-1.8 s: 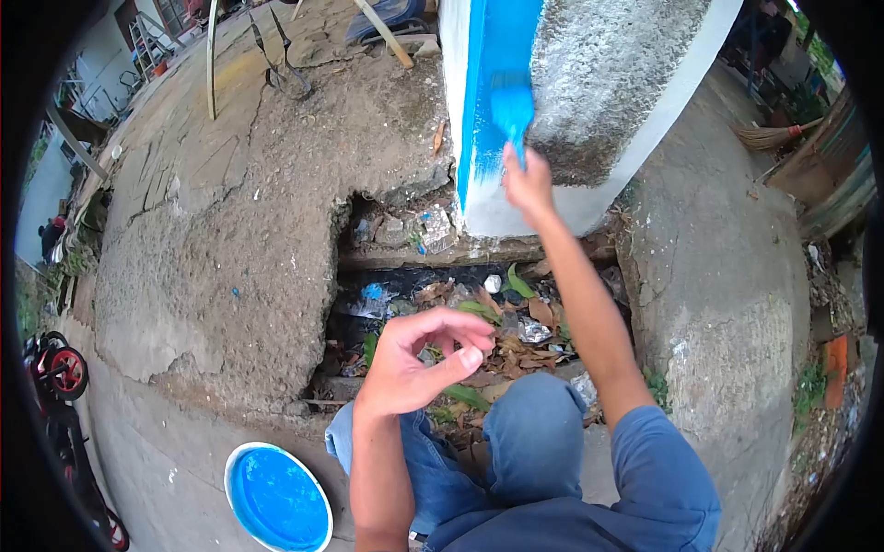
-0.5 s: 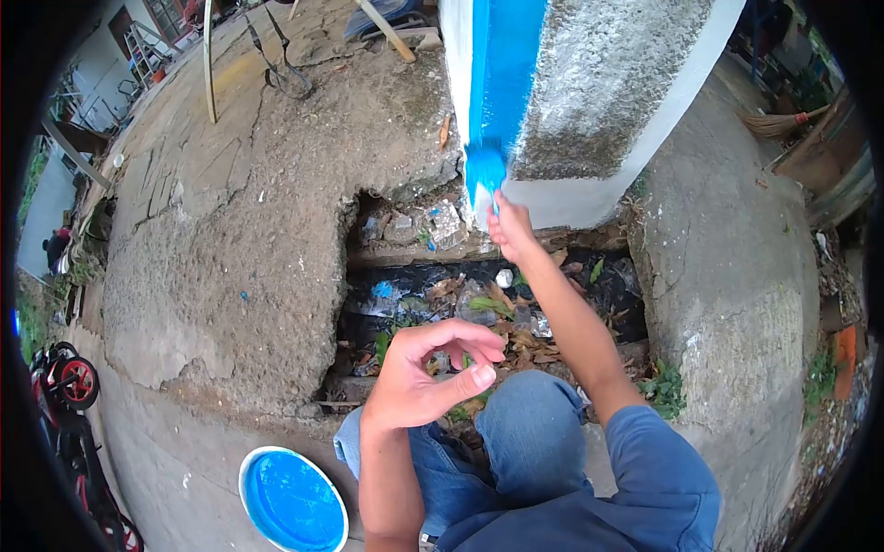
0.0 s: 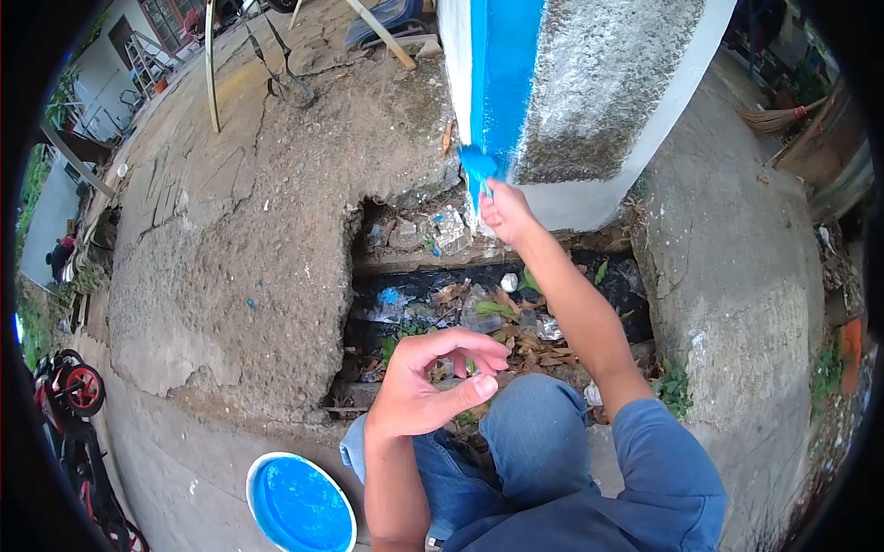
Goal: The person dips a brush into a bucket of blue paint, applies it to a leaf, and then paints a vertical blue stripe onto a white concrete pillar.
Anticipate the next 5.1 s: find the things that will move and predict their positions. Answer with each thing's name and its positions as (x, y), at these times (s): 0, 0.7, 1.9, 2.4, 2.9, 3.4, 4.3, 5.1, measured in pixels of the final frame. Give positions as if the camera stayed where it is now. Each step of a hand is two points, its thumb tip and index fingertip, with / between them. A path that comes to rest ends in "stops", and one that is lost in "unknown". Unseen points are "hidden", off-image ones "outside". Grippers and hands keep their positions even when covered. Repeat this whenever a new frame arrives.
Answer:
blue paintbrush: (482, 171) (506, 208) (510, 183) (508, 134) outside (506, 193) hidden (506, 184)
left hand: (498, 384)/(497, 353) (490, 378)/(490, 347) (499, 365)/(499, 340) (493, 365)/(495, 337) (471, 363)/(479, 339) (472, 396)/(477, 369) (447, 334)/(463, 323) (462, 315)/(476, 306)
right hand: (487, 178)/(482, 194) (511, 222)/(504, 238) (513, 202)/(508, 219) (510, 138)/(505, 155) outside (507, 208)/(500, 222) unknown

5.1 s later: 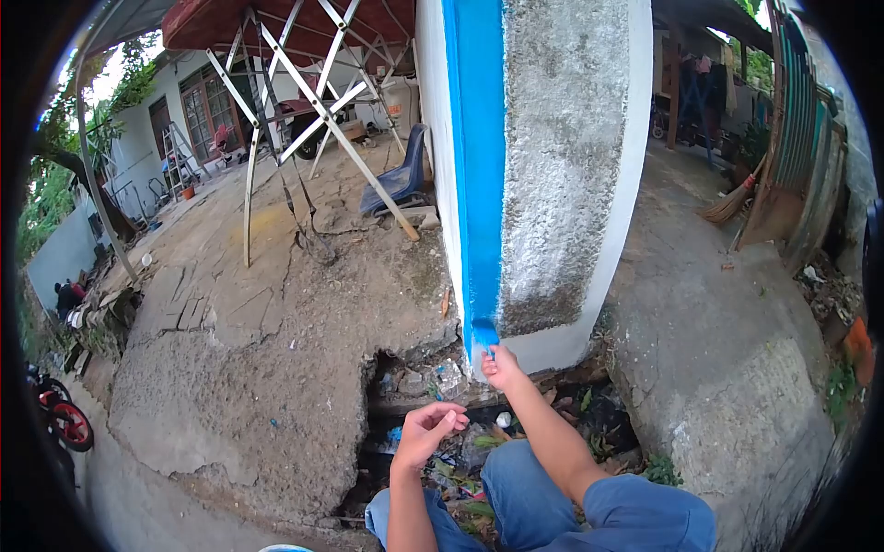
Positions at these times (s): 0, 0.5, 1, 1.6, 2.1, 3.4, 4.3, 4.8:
blue paintbrush: (486, 339) (482, 214) outside (478, 96) (489, 354) (356, 464) outside outside
left hand: (454, 413)/(463, 410) (451, 408)/(459, 406) (416, 415)/(425, 414) (445, 427)/(454, 421) (478, 433)/(485, 421) (436, 511)/(432, 495) outside/(320, 551) outside/(320, 549)
right hand: (487, 345)/(484, 351) (479, 215)/(481, 223) outside (483, 108)/(470, 123) (484, 356)/(478, 367) (370, 474)/(376, 484) outside outside

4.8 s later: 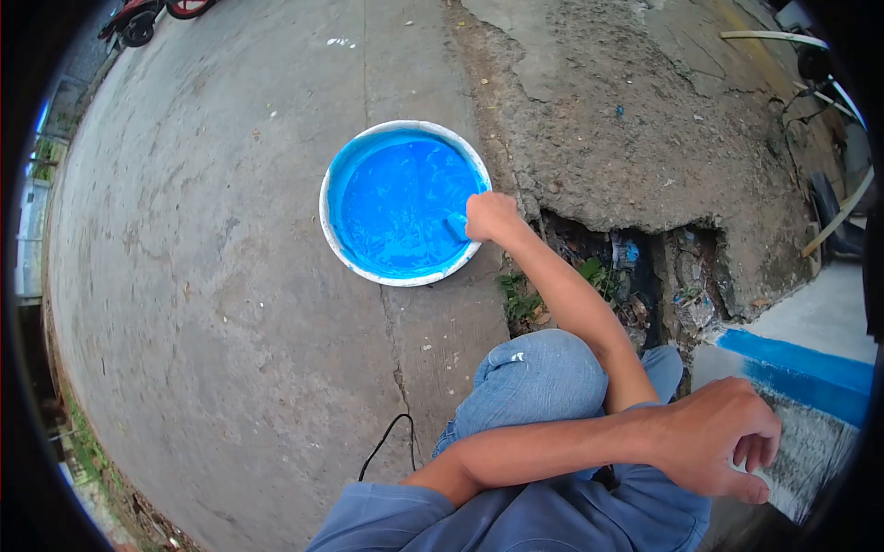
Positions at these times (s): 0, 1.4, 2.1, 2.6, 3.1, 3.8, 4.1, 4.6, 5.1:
blue paintbrush: (460, 225) (499, 243) (648, 264) (723, 392) (756, 391) (732, 381) (691, 376) (732, 380) (727, 374)
left hand: (749, 497)/(750, 463) (731, 532)/(741, 499) (741, 496)/(754, 477) (730, 505)/(736, 496) (731, 503)/(736, 490) (720, 513)/(724, 494) (717, 510)/(721, 492) (695, 513)/(689, 510) (708, 500)/(690, 490)
right hand: (472, 223)/(481, 216) (511, 270)/(519, 267) (642, 296)/(630, 304) (714, 398)/(703, 399) (748, 394)/(742, 395) (720, 387)/(711, 385) (682, 381)/(672, 379) (726, 383)/(719, 381) (714, 378)/(706, 376)

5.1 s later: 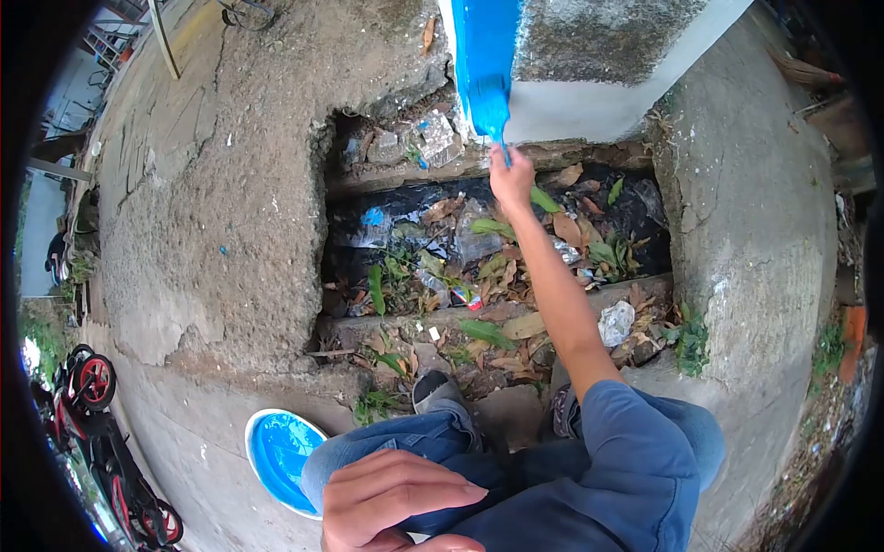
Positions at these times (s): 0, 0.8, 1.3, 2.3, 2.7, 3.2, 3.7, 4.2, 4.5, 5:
blue paintbrush: (493, 119) (481, 116) (479, 154) (492, 141) (495, 160) (504, 124) (505, 172) (504, 139) (508, 126) (519, 151)
left hand: outside/(447, 529) outside/(422, 534) outside/(475, 517) outside/(473, 521) outside/(485, 500) outside/(492, 526) (508, 240)/(524, 246) (462, 257)/(476, 258) (455, 258)/(469, 256) (474, 257)/(489, 257)
right hand: (495, 148)/(493, 157) (487, 134)/(478, 148) (481, 172)/(480, 184) (495, 166)/(498, 177) (495, 172)/(491, 187) (507, 158)/(497, 169) (505, 190)/(508, 200) (507, 154)/(501, 166) (510, 153)/(506, 163) (521, 164)/(516, 177)

